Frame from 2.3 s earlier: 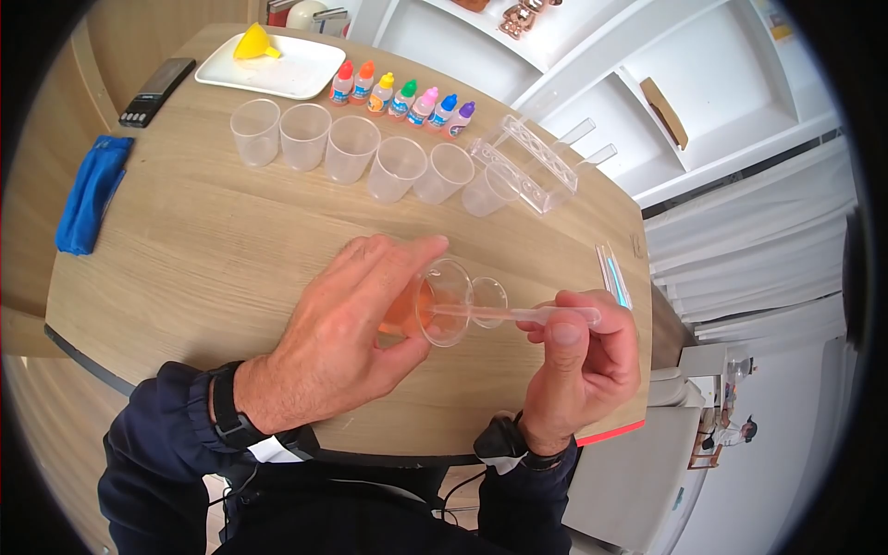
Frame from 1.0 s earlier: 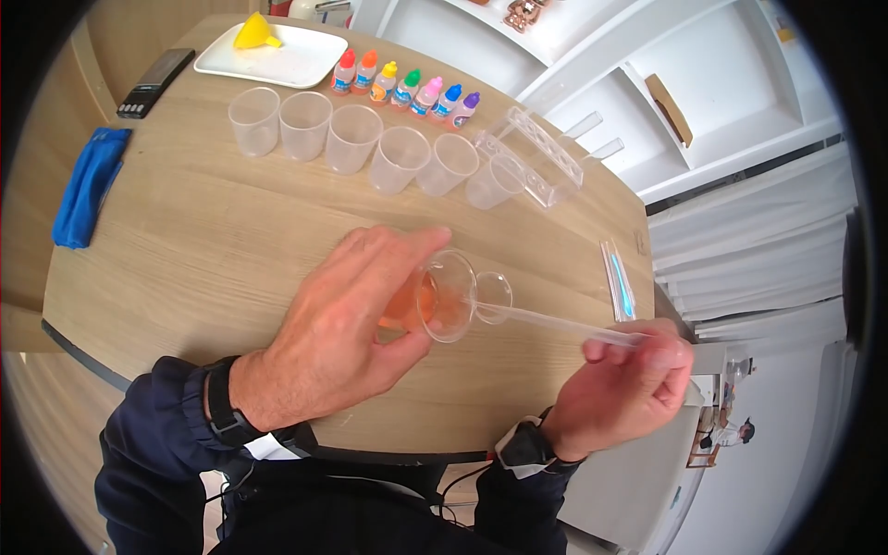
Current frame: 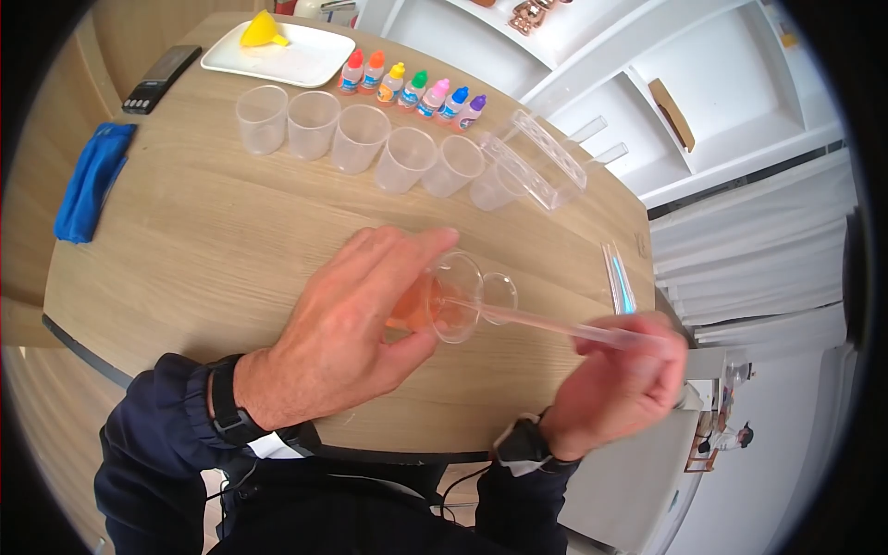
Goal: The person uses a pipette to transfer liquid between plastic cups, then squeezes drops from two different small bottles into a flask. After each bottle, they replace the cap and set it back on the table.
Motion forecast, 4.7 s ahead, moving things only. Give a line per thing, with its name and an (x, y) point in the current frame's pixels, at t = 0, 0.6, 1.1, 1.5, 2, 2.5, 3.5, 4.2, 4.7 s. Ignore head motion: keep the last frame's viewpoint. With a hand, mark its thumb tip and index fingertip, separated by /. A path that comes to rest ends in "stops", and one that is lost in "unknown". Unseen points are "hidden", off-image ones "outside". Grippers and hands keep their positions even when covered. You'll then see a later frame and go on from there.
clear plastic pipette: (561, 326) (569, 317) (570, 333) (522, 318) (518, 313) (603, 317) (572, 331) (526, 322) (515, 317)
right hand: (657, 345)/(626, 322) (639, 314)/(629, 328) (661, 351)/(632, 359) (540, 315)/(567, 320) (530, 318)/(560, 302) (685, 328)/(655, 315) (668, 354)/(638, 340) (551, 325)/(576, 331) (530, 320)/(554, 315)

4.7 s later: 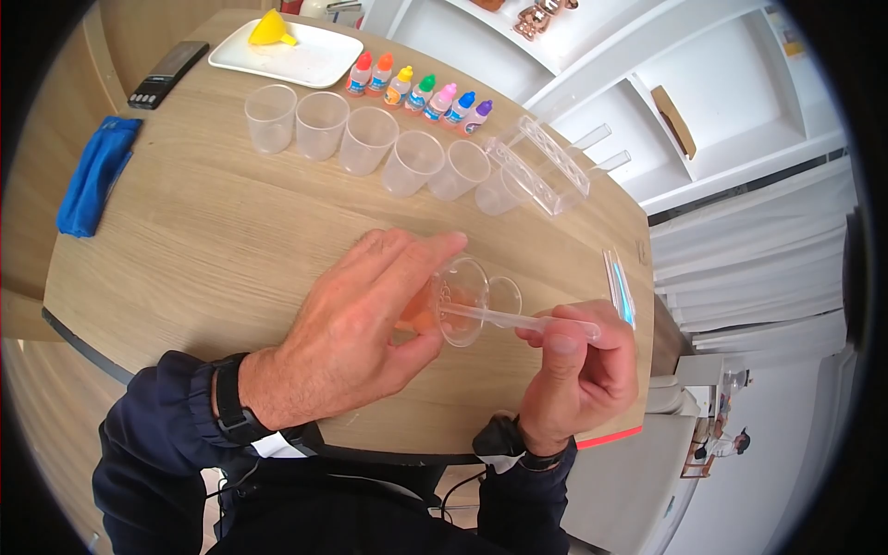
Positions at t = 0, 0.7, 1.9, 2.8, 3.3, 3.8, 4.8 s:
clear plastic pipette: (519, 321) (519, 322) (591, 332) (628, 346) (566, 304) (540, 306) (603, 334)
left hand: (442, 328)/(463, 239) (439, 328)/(460, 239) (432, 324)/(462, 235) (423, 325)/(464, 238) (444, 324)/(479, 241) (439, 319)/(479, 234) (434, 323)/(461, 239)
right hand: (534, 324)/(557, 319) (535, 330)/(557, 313) (640, 335)/(636, 331) (664, 356)/(663, 348) (551, 323)/(591, 309) (506, 327)/(570, 292) (638, 341)/(636, 338)

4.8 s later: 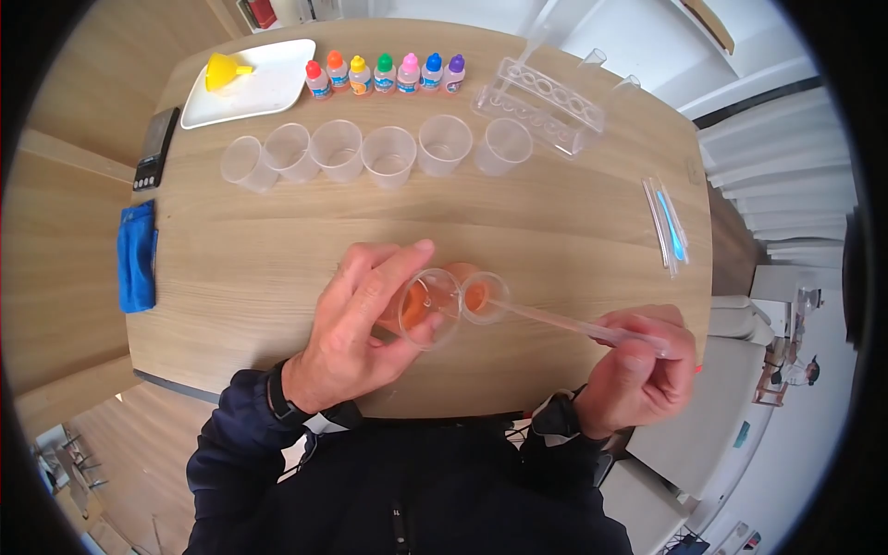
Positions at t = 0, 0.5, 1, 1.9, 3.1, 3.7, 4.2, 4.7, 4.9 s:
clear plastic pipette: (588, 329) (577, 324) (491, 336) (476, 323) (582, 323) (505, 334) (482, 326) (492, 324) (573, 348)
left hand: (431, 317)/(425, 245) (424, 313)/(433, 246) (426, 316)/(431, 246) (424, 317)/(430, 244) (430, 320)/(426, 247) (432, 316)/(445, 245) unknown
right hand: (623, 344)/(635, 327) (623, 336)/(632, 333) (481, 350)/(536, 341) (448, 349)/(507, 305) (644, 337)/(643, 330) (504, 350)/(546, 340) (460, 332)/(508, 318) (467, 343)/(523, 306) (610, 387)/(639, 337)

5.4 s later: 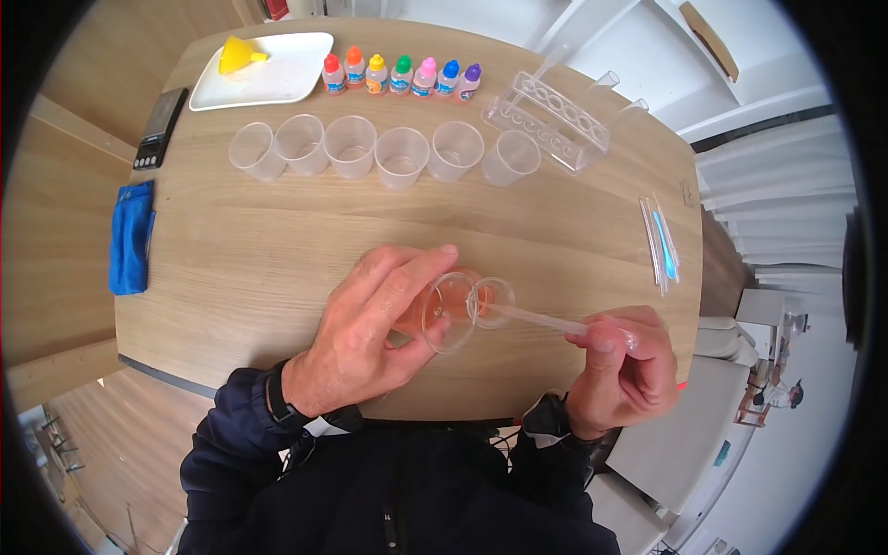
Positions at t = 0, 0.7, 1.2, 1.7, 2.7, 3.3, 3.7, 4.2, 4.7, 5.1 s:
clear plastic pipette: (562, 325) (519, 330) (492, 322) (494, 322) (564, 328) (501, 331) (491, 326) (494, 327) (516, 335) (593, 342)
right hand: (579, 324)/(605, 325) (521, 335)/(564, 334) (469, 330)/(523, 309) (470, 339)/(526, 304) (595, 329)/(609, 331) (496, 329)/(536, 330) (470, 332)/(522, 314) (469, 342)/(525, 310) (501, 365)/(562, 321) (643, 366)/(649, 338)

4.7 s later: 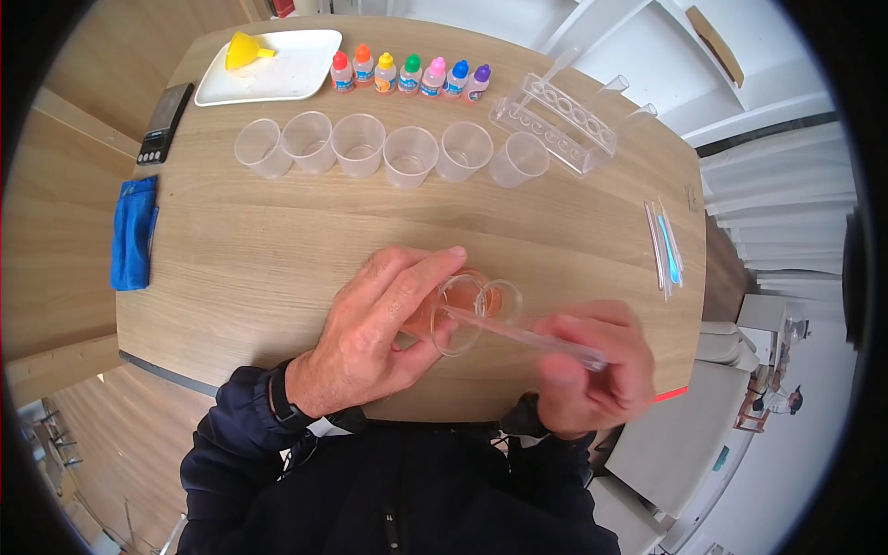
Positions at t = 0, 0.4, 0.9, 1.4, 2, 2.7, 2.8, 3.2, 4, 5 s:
clear plastic pipette: (526, 337) (602, 345) (617, 355) (508, 330) (502, 327) (578, 332) (582, 334) (543, 349) (500, 334) (599, 348)
right hand: (510, 368)/(572, 324) (651, 369)/(657, 342) (677, 382)/(667, 370) (484, 334)/(538, 321) (469, 350)/(537, 307) (618, 339)/(627, 339) (631, 343)/(633, 343) (553, 358)/(593, 355) (465, 354)/(527, 322) (643, 384)/(656, 347)

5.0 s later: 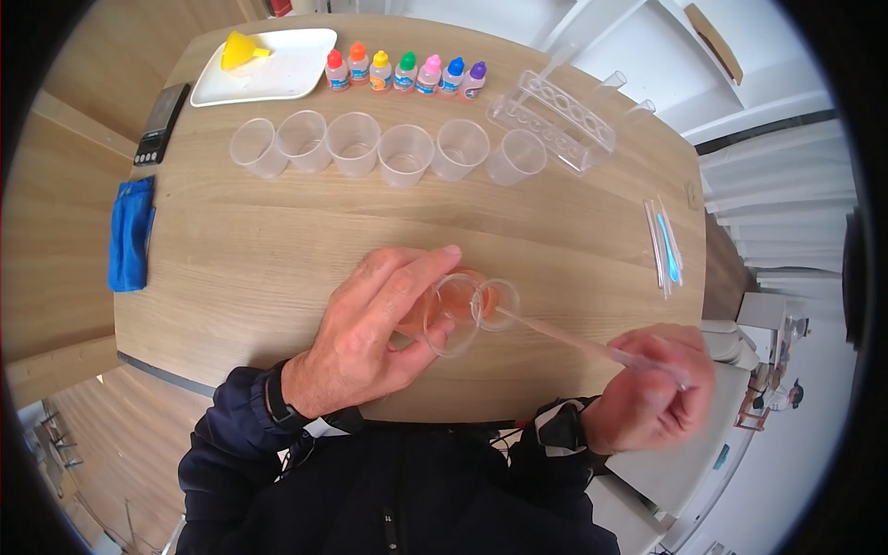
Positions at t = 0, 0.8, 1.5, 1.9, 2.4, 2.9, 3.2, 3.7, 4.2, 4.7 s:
clear plastic pipette: (597, 348) (535, 341) (499, 329) (512, 332) (590, 336) (584, 354) (505, 328) (500, 326) (502, 328) (583, 337)
right hand: (641, 385)/(656, 347) (559, 364)/(584, 348) (463, 352)/(528, 311) (500, 367)/(556, 319) (636, 350)/(642, 340) (631, 378)/(643, 361) (498, 336)/(537, 327) (467, 344)/(531, 312) (473, 359)/(540, 311) (622, 355)/(636, 342)

